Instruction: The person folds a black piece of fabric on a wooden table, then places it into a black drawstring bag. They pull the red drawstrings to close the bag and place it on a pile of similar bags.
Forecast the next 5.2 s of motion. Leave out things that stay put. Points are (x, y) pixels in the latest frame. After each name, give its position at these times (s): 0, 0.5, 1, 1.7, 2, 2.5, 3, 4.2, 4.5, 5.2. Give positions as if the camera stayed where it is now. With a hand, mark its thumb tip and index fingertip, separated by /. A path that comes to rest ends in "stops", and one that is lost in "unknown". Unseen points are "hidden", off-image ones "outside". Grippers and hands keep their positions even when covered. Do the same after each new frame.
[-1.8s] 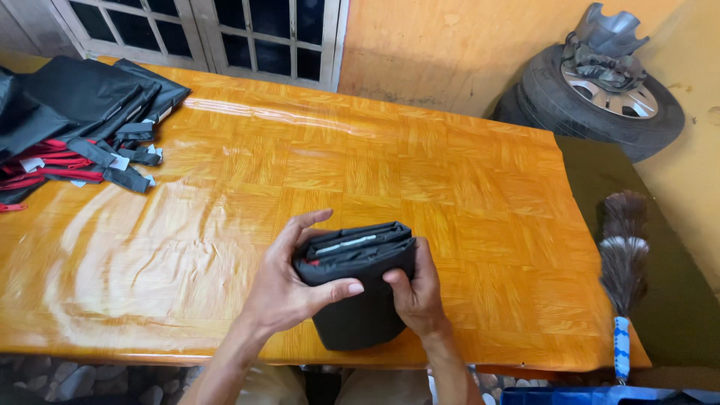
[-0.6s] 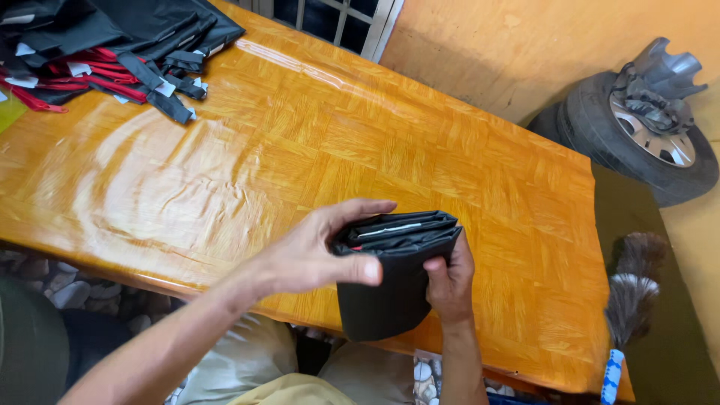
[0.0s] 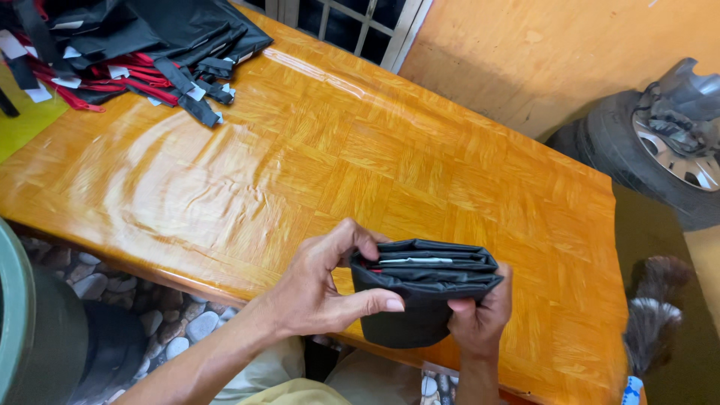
folded black fabric: (419, 290) (375, 268) (376, 250) (368, 251) (375, 259) (385, 252) (351, 233) (348, 250) (347, 235) (357, 240)
black pouch with red zipper: (250, 40) (250, 40) (250, 40) (250, 40) (250, 40) (250, 40) (250, 40) (256, 47) (294, 55) (298, 79)
left hand: (386, 302)/(365, 262) (373, 188)/(370, 202) (360, 187)/(352, 201) (362, 183)/(354, 199) (381, 185)/(372, 198) (384, 196)/(381, 206) (374, 192)/(377, 195) (376, 195)/(375, 200) (369, 189)/(372, 198) (371, 189)/(376, 192)
right hand: (465, 300)/(472, 278) (360, 222)/(377, 203) (369, 228)/(385, 199) (390, 215)/(399, 208) (386, 205)/(392, 219) (391, 206)/(387, 220) (269, 68)/(265, 63) (235, 68)/(210, 67) (262, 72)/(233, 37) (274, 96)/(235, 80)

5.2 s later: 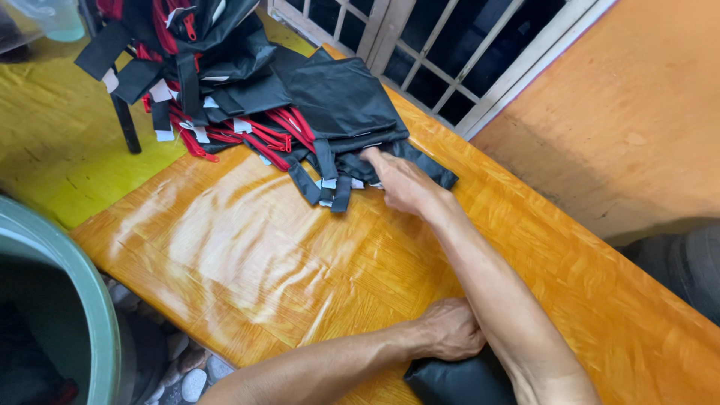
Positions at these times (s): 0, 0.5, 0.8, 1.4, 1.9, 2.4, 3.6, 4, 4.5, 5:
folded black fabric: (461, 380) (469, 375) (459, 377) (449, 382) (449, 382) (449, 381) (456, 376) (442, 374) outside outside
black pouch with red zipper: (422, 169) (438, 167) (425, 190) (425, 191) (423, 188) (405, 209) (468, 237) (468, 237) (512, 275) (595, 374)
black pouch with red zipper: (343, 101) (343, 101) (343, 101) (343, 101) (343, 101) (343, 101) (352, 118) (330, 90) (335, 97) (335, 97)
left hand: (492, 327)/(489, 322) (497, 322)/(479, 330) (493, 324)/(479, 328) (494, 343)/(485, 331) (493, 344)/(479, 334) (492, 343)/(483, 334) (496, 327)/(481, 328) (493, 344)/(480, 334) (531, 384)/(508, 383) outside
right hand: (399, 187)/(362, 160) (427, 200)/(384, 177) (358, 178)/(374, 186) (379, 168)/(381, 171) (381, 169)/(375, 158) (362, 175)/(363, 171) (403, 152)/(414, 152) (375, 125)/(389, 101) (473, 308)/(468, 258) outside

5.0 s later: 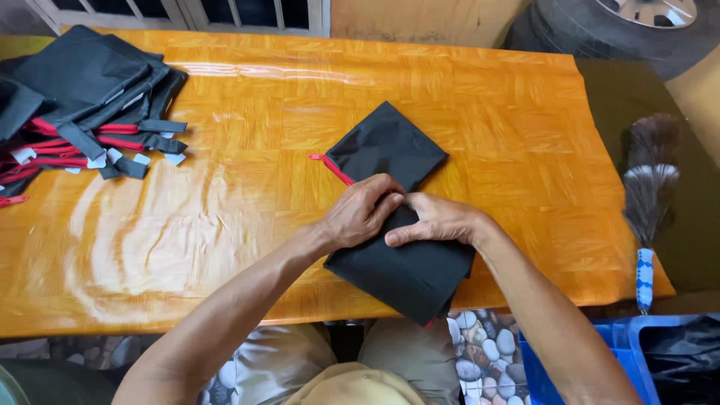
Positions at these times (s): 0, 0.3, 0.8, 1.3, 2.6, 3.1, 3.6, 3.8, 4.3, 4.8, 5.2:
folded black fabric: (402, 264) (407, 263) (407, 266) (411, 253) (387, 257) (379, 255) (379, 258) (380, 260) (381, 261) (382, 260) (376, 226)
black pouch with red zipper: (386, 152) (398, 154) (364, 161) (346, 164) (327, 163) (339, 161) (334, 160) (336, 162) (339, 161) (344, 155) (350, 102)
left hand: (401, 196)/(403, 192) (357, 180)/(363, 171) (346, 193)/(333, 195) (346, 201)/(340, 203) (358, 177)/(359, 172) (370, 169)/(363, 169) (353, 177)/(356, 163) (349, 172)/(351, 158) (365, 174)/(364, 180) (392, 191)/(385, 197) (319, 179)/(301, 142)
right hand: (380, 239)/(378, 212) (394, 234)/(402, 228) (393, 224)/(400, 218) (402, 220)/(406, 218) (364, 230)/(368, 178) (362, 226)/(371, 182) (365, 225)/(376, 181) (366, 225)/(375, 181) (364, 225)/(380, 184) (370, 214)/(383, 186) (384, 200)/(422, 170)

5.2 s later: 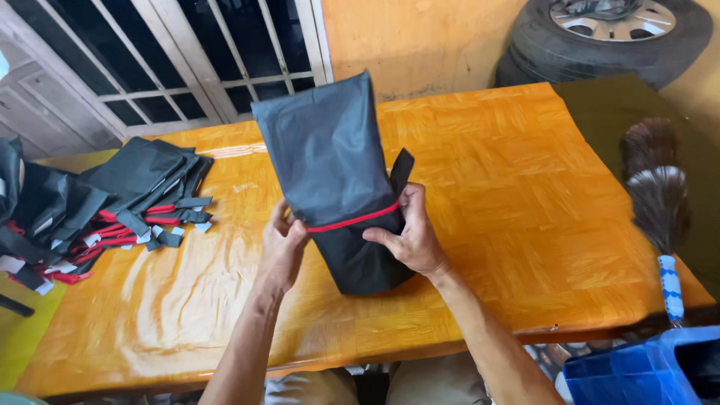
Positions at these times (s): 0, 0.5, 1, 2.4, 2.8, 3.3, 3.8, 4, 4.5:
folded black fabric: (366, 256) (375, 272) (371, 279) (367, 248) (366, 250) (363, 249) (376, 254) stops
black pouch with red zipper: (326, 155) (363, 186) (369, 219) (361, 199) (361, 198) (363, 203) stops
left hand: (307, 220)/(297, 193) (360, 263)/(343, 235) (363, 279)/(351, 259) (342, 212)/(318, 193) (349, 240)/(347, 224) (352, 248)/(340, 233) (372, 224)/(365, 182) (373, 226)/(364, 183) (373, 233)/(365, 187)
right hand: (370, 232)/(399, 202) (420, 258)/(443, 166) (382, 268)/(384, 244) (373, 202)/(402, 171) (372, 246)/(372, 213) (367, 256)/(380, 226) (362, 183)/(381, 168) (359, 186)/(381, 174) (362, 192)/(369, 169)

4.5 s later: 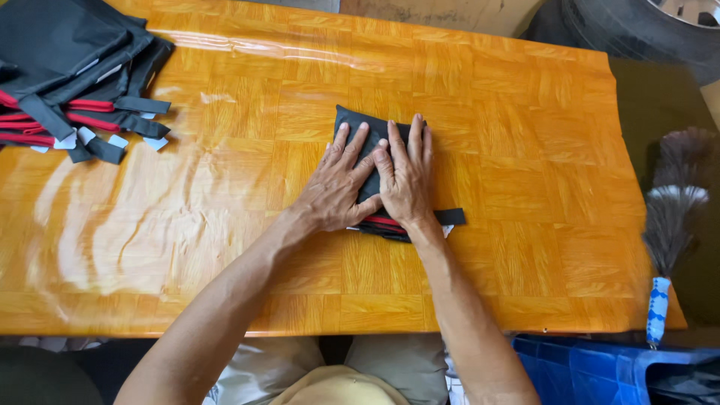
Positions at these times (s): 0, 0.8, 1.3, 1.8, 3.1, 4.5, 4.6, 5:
folded black fabric: (382, 233) (387, 233) (381, 226) (375, 218) (368, 229) hidden hidden (339, 125)
black pouch with red zipper: (378, 169) (380, 171) (405, 145) (396, 181) (404, 179) (366, 179) (358, 176) (347, 174)
left hand: (382, 205)/(383, 144) (383, 215)/(361, 151) (420, 206)/(423, 144) (412, 152)/(421, 117) (362, 232)/(370, 191) (365, 115)/(367, 109) (359, 114)/(365, 110) (331, 159)/(352, 125)
right hand: (379, 151)/(391, 121) (358, 151)/(369, 122) (480, 137)/(418, 125) (417, 124)/(430, 106) (378, 230)/(386, 197) (353, 146)/(357, 135) (348, 140)/(352, 140) (336, 148)/(347, 150)

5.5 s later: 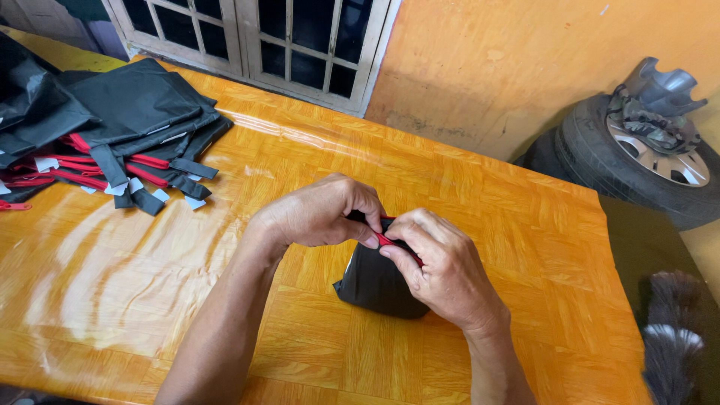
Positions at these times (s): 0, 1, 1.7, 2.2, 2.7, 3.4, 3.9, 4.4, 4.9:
folded black fabric: (400, 241) (435, 255) (435, 238) (411, 244) hidden hidden hidden hidden hidden
black pouch with red zipper: (380, 276) (424, 263) (423, 280) (397, 291) (391, 291) (382, 291) (385, 291) stops
left hand: (377, 244)/(377, 242) (435, 328)/(472, 323) (435, 260)/(438, 220) (405, 263)/(411, 237) (401, 265)/(408, 244) stops
right hand: (382, 246)/(389, 241) (444, 253)/(445, 226) (435, 265)/(431, 226) (418, 268)/(413, 244) (409, 268)/(394, 249) (405, 267)/(389, 246) (412, 267)/(387, 245) (402, 265)/(399, 249) (406, 270)/(399, 242)

